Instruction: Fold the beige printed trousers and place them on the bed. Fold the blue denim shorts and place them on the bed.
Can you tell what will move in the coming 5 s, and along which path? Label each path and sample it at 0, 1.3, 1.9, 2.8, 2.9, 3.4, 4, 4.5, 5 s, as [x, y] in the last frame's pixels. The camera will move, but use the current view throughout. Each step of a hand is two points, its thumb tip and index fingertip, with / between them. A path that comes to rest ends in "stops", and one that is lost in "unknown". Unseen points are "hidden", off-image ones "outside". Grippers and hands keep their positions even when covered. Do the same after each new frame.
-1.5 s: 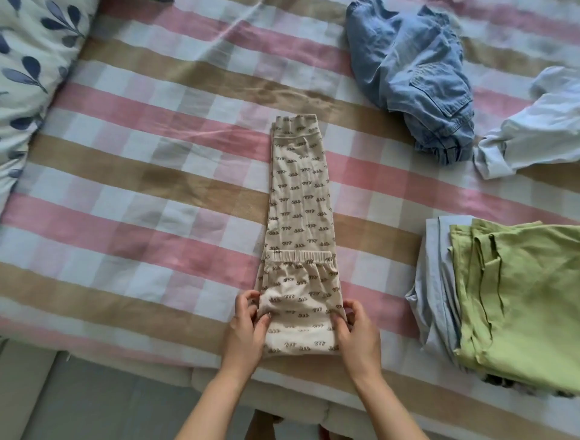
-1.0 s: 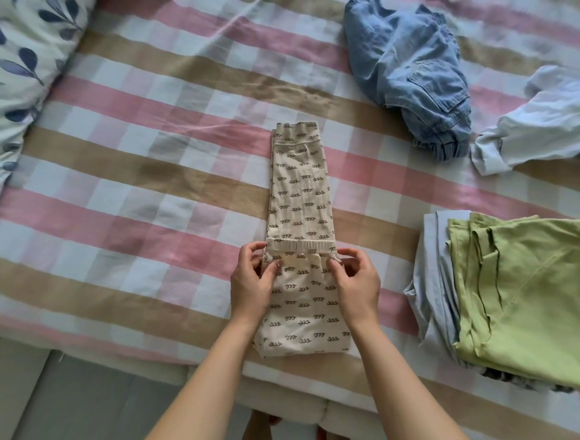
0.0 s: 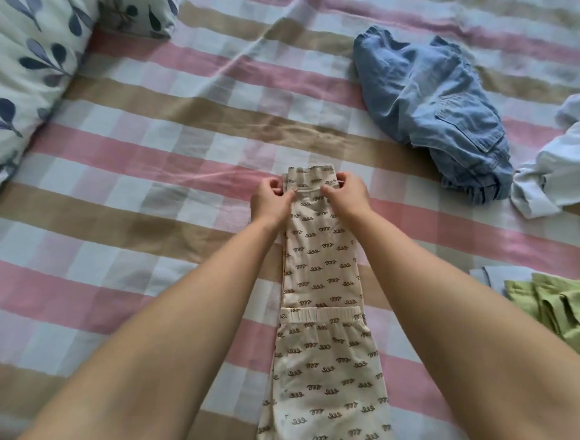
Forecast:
beige printed trousers: [322, 308] [344, 407] [353, 420] outside outside outside stops
blue denim shorts: [433, 109] [433, 109] [433, 109] [433, 109] [433, 109] [433, 109] [439, 110] [554, 65] outside
left hand: [292, 189]/[280, 181] [327, 376]/[314, 333] [304, 381]/[297, 384] outside outside outside [497, 205]/[484, 172] outside unknown
right hand: [322, 185]/[328, 177] [342, 379]/[366, 340] [361, 384]/[373, 410] outside outside outside [502, 190]/[491, 185] outside unknown

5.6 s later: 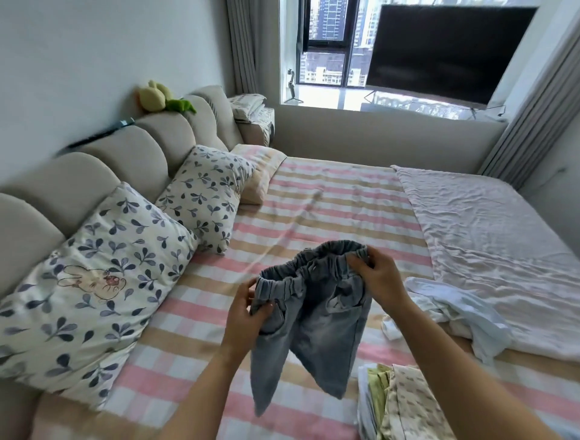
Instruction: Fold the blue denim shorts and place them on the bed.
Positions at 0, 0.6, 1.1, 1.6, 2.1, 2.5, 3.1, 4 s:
blue denim shorts: [313, 313] [284, 347] [283, 363] [293, 383] [292, 352] [291, 325] [312, 290] [299, 371]
left hand: [271, 303]/[265, 281] [246, 289]/[250, 293] [271, 324]/[272, 306] [289, 338]/[303, 331] [283, 319]/[297, 298] [301, 271]/[301, 259] [303, 287]/[307, 272] outside
right hand: [347, 256]/[360, 269] [302, 296]/[302, 295] [281, 324]/[278, 317] [291, 329]/[302, 323] [309, 312]/[310, 310] [319, 280]/[325, 263] [329, 286]/[326, 276] outside

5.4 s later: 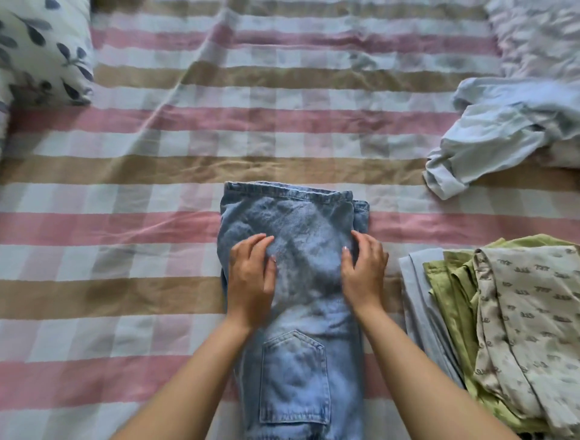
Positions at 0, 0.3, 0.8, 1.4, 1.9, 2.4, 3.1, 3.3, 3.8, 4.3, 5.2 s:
blue denim shorts: [297, 308] [295, 293] [300, 288] [299, 293] [297, 331] [297, 343] [296, 339] [299, 288] [301, 251] [300, 250] outside
left hand: [270, 255]/[269, 238] [246, 221]/[231, 202] [238, 209]/[235, 207] [290, 229]/[286, 200] [294, 318]/[299, 287] [237, 439]/[262, 413] [281, 403]/[275, 364] [277, 263]/[265, 266] [274, 209]/[263, 200] [278, 239]/[235, 211] [568, 301]/[570, 298]
right hand: [346, 248]/[353, 233] [345, 220]/[356, 214] [362, 218]/[367, 217] [313, 235]/[325, 206] [312, 313]/[320, 279] outside [342, 416]/[339, 369] [351, 284]/[348, 287] [346, 219]/[346, 211] [328, 246]/[359, 226] outside

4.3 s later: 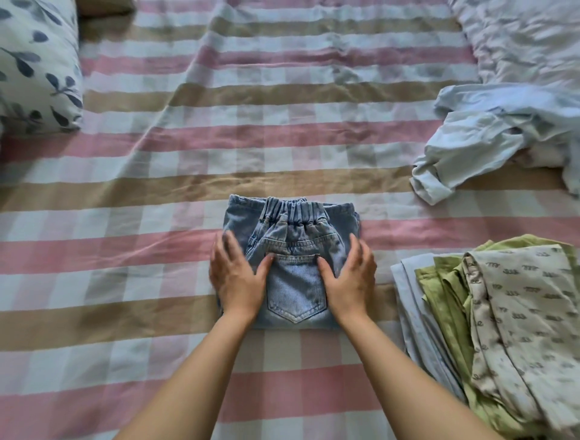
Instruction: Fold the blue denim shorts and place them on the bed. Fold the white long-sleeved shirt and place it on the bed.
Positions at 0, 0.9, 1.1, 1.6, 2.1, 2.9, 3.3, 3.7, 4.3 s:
blue denim shorts: [292, 263] [484, 297] outside outside outside outside stops
white long-sleeved shirt: [471, 150] [471, 150] [471, 150] [471, 150] [471, 150] [475, 144] [515, 145] [504, 176] [495, 181]
left hand: [271, 253]/[227, 228] [553, 301]/[553, 299] outside outside outside [485, 165]/[481, 157] [530, 190]/[539, 183] [533, 194]/[523, 183] [501, 162]/[502, 157]
right hand: [321, 257]/[351, 235] outside outside outside outside [505, 175]/[488, 162] [565, 171]/[570, 164] [579, 228]/[569, 219] [531, 165]/[524, 148]

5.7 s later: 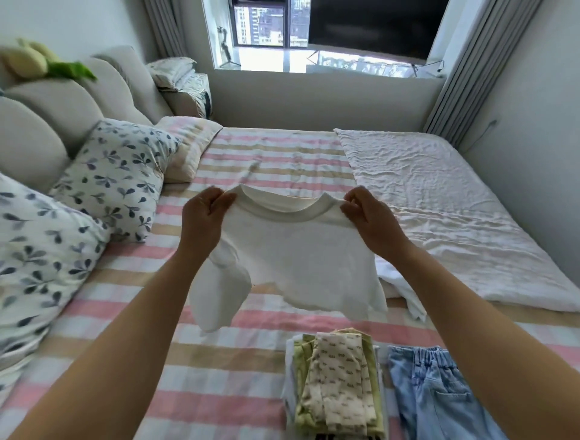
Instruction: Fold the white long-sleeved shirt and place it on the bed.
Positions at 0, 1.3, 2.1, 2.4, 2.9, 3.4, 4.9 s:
white long-sleeved shirt: [290, 254] [101, 336] outside [107, 438] [176, 390] [197, 377] [177, 382]
left hand: [233, 192]/[220, 214] [69, 269]/[74, 269] [0, 345]/outside [92, 350]/[80, 361] [160, 321]/[152, 327] [184, 306]/[175, 308] [180, 382]/[185, 375]
right hand: [341, 204]/[346, 203] [194, 281]/[194, 278] [165, 347]/[174, 357] [200, 352]/[206, 357] [230, 321]/[237, 322] [238, 309]/[245, 310] [228, 426]/[231, 421]

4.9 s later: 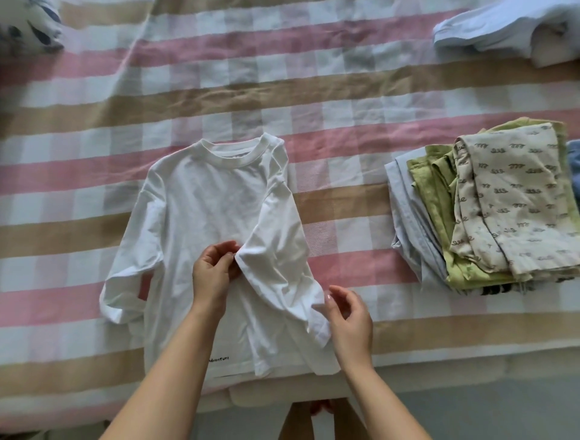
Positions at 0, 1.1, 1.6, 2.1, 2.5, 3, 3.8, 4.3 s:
white long-sleeved shirt: [231, 259] [271, 242] [256, 249] [254, 258] [232, 258] [218, 257] [182, 257] [183, 250]
left hand: [232, 254]/[236, 245] [403, 235]/[368, 211] [352, 254]/[344, 235] [119, 275]/[120, 265] [118, 300]/[116, 299] [19, 250]/[8, 258] outside [60, 212]/[83, 198]
right hand: [326, 295]/[327, 288] outside [559, 155]/outside [206, 252]/[194, 249] [137, 280]/[122, 248] [134, 277]/[124, 248] outside [113, 214]/[102, 214]

